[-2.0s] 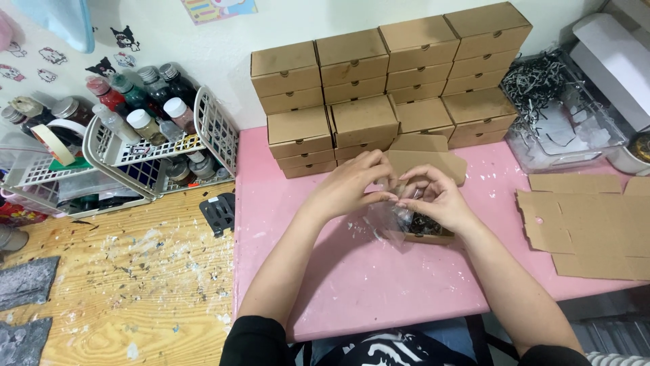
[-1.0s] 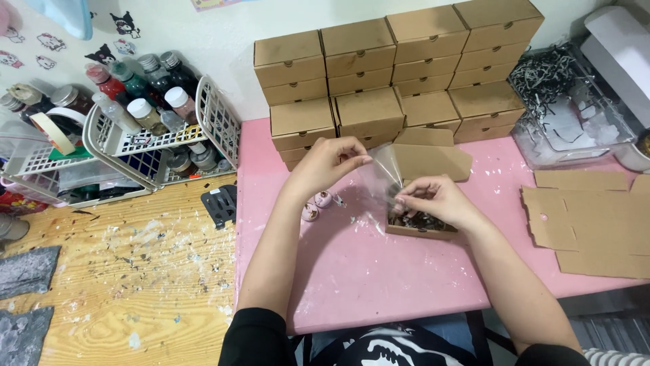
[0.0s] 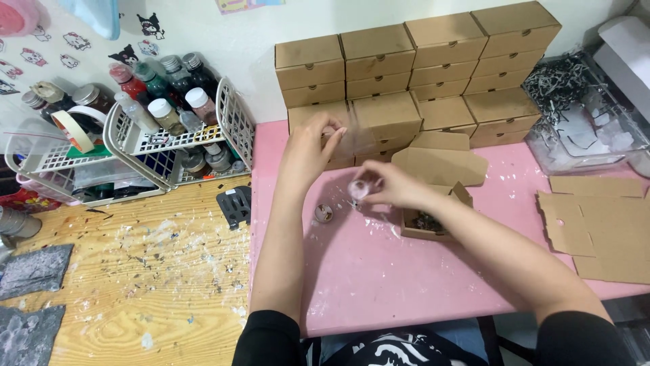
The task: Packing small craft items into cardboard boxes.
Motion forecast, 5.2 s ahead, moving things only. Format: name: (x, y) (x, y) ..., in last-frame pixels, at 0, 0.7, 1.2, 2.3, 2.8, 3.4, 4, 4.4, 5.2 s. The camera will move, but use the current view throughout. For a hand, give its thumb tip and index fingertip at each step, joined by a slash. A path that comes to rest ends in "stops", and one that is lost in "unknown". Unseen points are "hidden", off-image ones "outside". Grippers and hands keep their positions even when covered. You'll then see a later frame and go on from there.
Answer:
small cardboard box: (435, 211) (435, 211) (435, 211) (435, 211) (435, 211) (435, 211) (432, 209) (434, 204) (444, 192)
clear plastic bag: (353, 137) (426, 217) (433, 218) (437, 176) (451, 172) (444, 204) (442, 210) (447, 191) (447, 191)
round pink badge: (359, 189) (443, 163) (428, 183) (433, 176) (450, 175) (440, 207) (434, 213) (443, 193) (443, 193)
left hand: (343, 132)/(338, 129) (406, 204)/(405, 201) (415, 209)/(413, 205) (409, 169)/(409, 168) (406, 168)/(401, 153) (402, 181)/(401, 173) (402, 244)/(397, 179) (409, 242)/(399, 183) (419, 228)/(383, 170)
right hand: (362, 203)/(357, 183) (445, 180)/(440, 149) (436, 196)/(424, 170) (438, 187)/(431, 176) (447, 174)/(448, 154) (437, 204)/(430, 188) (428, 209)/(430, 194) (443, 216)/(448, 199) (468, 183)/(479, 169)

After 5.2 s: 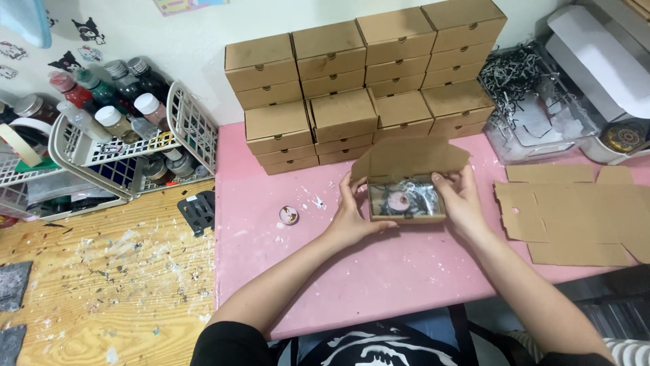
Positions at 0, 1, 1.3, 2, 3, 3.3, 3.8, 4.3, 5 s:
small cardboard box: (406, 191) (392, 186) (393, 188) (392, 188) (390, 187) (391, 179) (421, 144) (407, 101) (406, 89)
left hand: (392, 225)/(353, 169) (378, 211)/(355, 168) (380, 212)/(355, 174) (367, 203)/(362, 170) (365, 195)/(354, 172) (368, 195)/(353, 161) (353, 176)/(350, 144) (327, 147)/(320, 114) (341, 146)/(319, 113)
right hand: (437, 177)/(447, 163) (409, 200)/(420, 163) (427, 183)/(420, 171) (415, 196)/(411, 173) (411, 202)/(419, 167) (416, 195)/(423, 160) (456, 152)/(457, 140) (409, 112)/(434, 85) (403, 120)/(450, 71)

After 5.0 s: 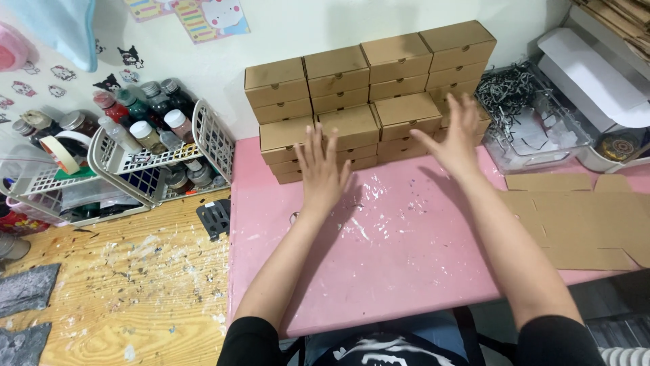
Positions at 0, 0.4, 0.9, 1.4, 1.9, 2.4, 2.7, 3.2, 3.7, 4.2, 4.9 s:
foldable cardboard box: (583, 222) (592, 217) (524, 216) (475, 184) (425, 152) (406, 185) (403, 190) (399, 185) (393, 187) (399, 190) (394, 175)
left hand: (350, 160)/(330, 129) (455, 217)/(452, 203) (458, 191)/(463, 185) (391, 188)/(386, 160) (370, 191)/(365, 177) (390, 256)/(392, 193) (385, 251)/(376, 204) (385, 212)/(365, 196) (382, 206)/(366, 193) (378, 209)/(361, 205) (370, 204)/(362, 201)
right hand: (409, 136)/(452, 91) (493, 202)/(522, 186) (450, 221)/(454, 216) (410, 277)/(411, 263) (431, 171)/(426, 164) (423, 194)/(427, 166) (430, 194)/(425, 170) (408, 227)/(422, 169) (433, 225)/(420, 163) (437, 234)/(438, 195) (439, 200)/(439, 193)

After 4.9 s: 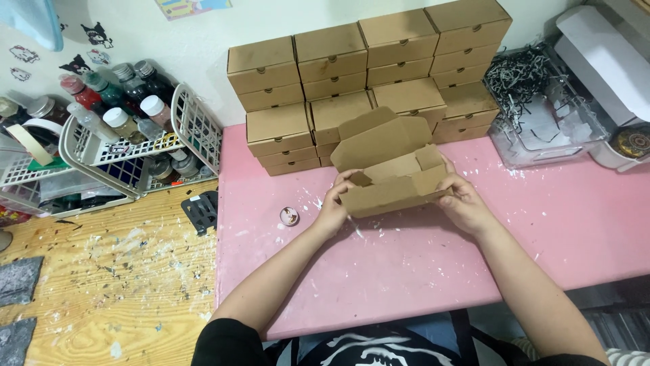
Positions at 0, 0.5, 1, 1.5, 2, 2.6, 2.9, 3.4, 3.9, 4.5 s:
foldable cardboard box: (391, 177) (394, 201) (395, 205) (393, 197) (393, 197) (397, 198) (407, 202) (406, 199) (403, 187) (400, 171)
left hand: (366, 200)/(358, 197) (385, 231)/(376, 199) (370, 277)/(384, 194) (383, 226)/(377, 184) (385, 236)/(383, 225) (386, 239)/(382, 230) (392, 243)/(386, 233) (392, 240)/(385, 229) (398, 228)/(391, 212) (390, 202)/(396, 182)
right hand: (439, 199)/(439, 192) (407, 221)/(415, 166) (400, 226)/(409, 182) (416, 199)/(405, 173) (402, 231)/(409, 223) (408, 202)/(410, 190) (432, 175)/(451, 148) (428, 179)/(435, 154) (428, 158)/(422, 155) (421, 155)/(434, 136)

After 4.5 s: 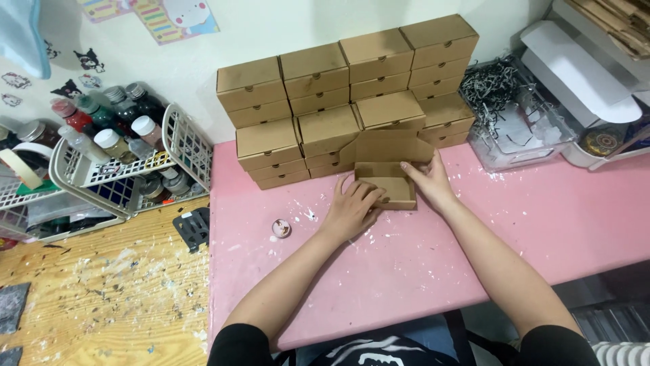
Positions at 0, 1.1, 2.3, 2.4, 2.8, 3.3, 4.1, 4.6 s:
foldable cardboard box: (386, 180) (386, 181) (383, 192) stops
bunch of shredded black paper: hidden (503, 115) (388, 199) (387, 198) (380, 199) stops
left hand: (378, 211)/(382, 191) (383, 215)/(382, 196) (374, 205)/(372, 195) (375, 206)/(372, 191) (363, 205)/(360, 189) (389, 232)/(376, 215) (387, 225)/(375, 201) (368, 200)/(354, 183)
right hand: (404, 164)/(416, 145) (504, 119)/(505, 106) (407, 195)/(400, 186) (401, 206)/(396, 190) (400, 208)/(394, 201) (402, 211)/(401, 205) (402, 201)/(396, 197) (402, 189)/(394, 183)

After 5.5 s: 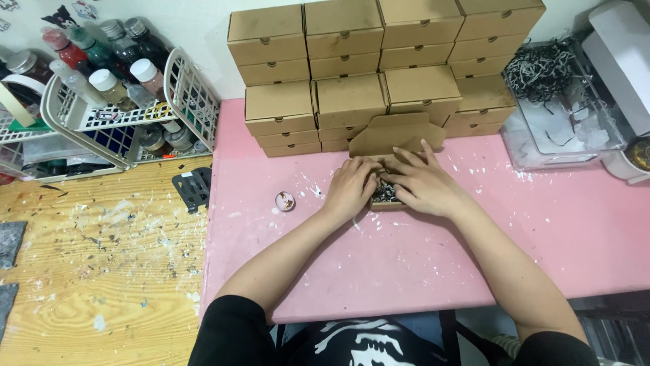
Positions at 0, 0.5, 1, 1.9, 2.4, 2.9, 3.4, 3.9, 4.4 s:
bunch of shredded black paper: (386, 190) (385, 191) (408, 191) (406, 178) (404, 177) (411, 180) stops
left hand: (374, 178)/(376, 165) (374, 178)/(374, 159) (396, 194)/(391, 177) (387, 205)/(393, 177) (386, 201)/(386, 182) (396, 206)/(395, 167) (388, 208)/(395, 171) (385, 203)/(397, 173) (395, 203)/(402, 172)
right hand: (398, 188)/(385, 175) (408, 202)/(393, 200) (423, 185)/(410, 175) (416, 203)/(415, 169) (410, 210)/(416, 186) (548, 117)/(550, 116) (547, 132)/(536, 122) (541, 133)/(531, 128) (517, 116)/(517, 113)

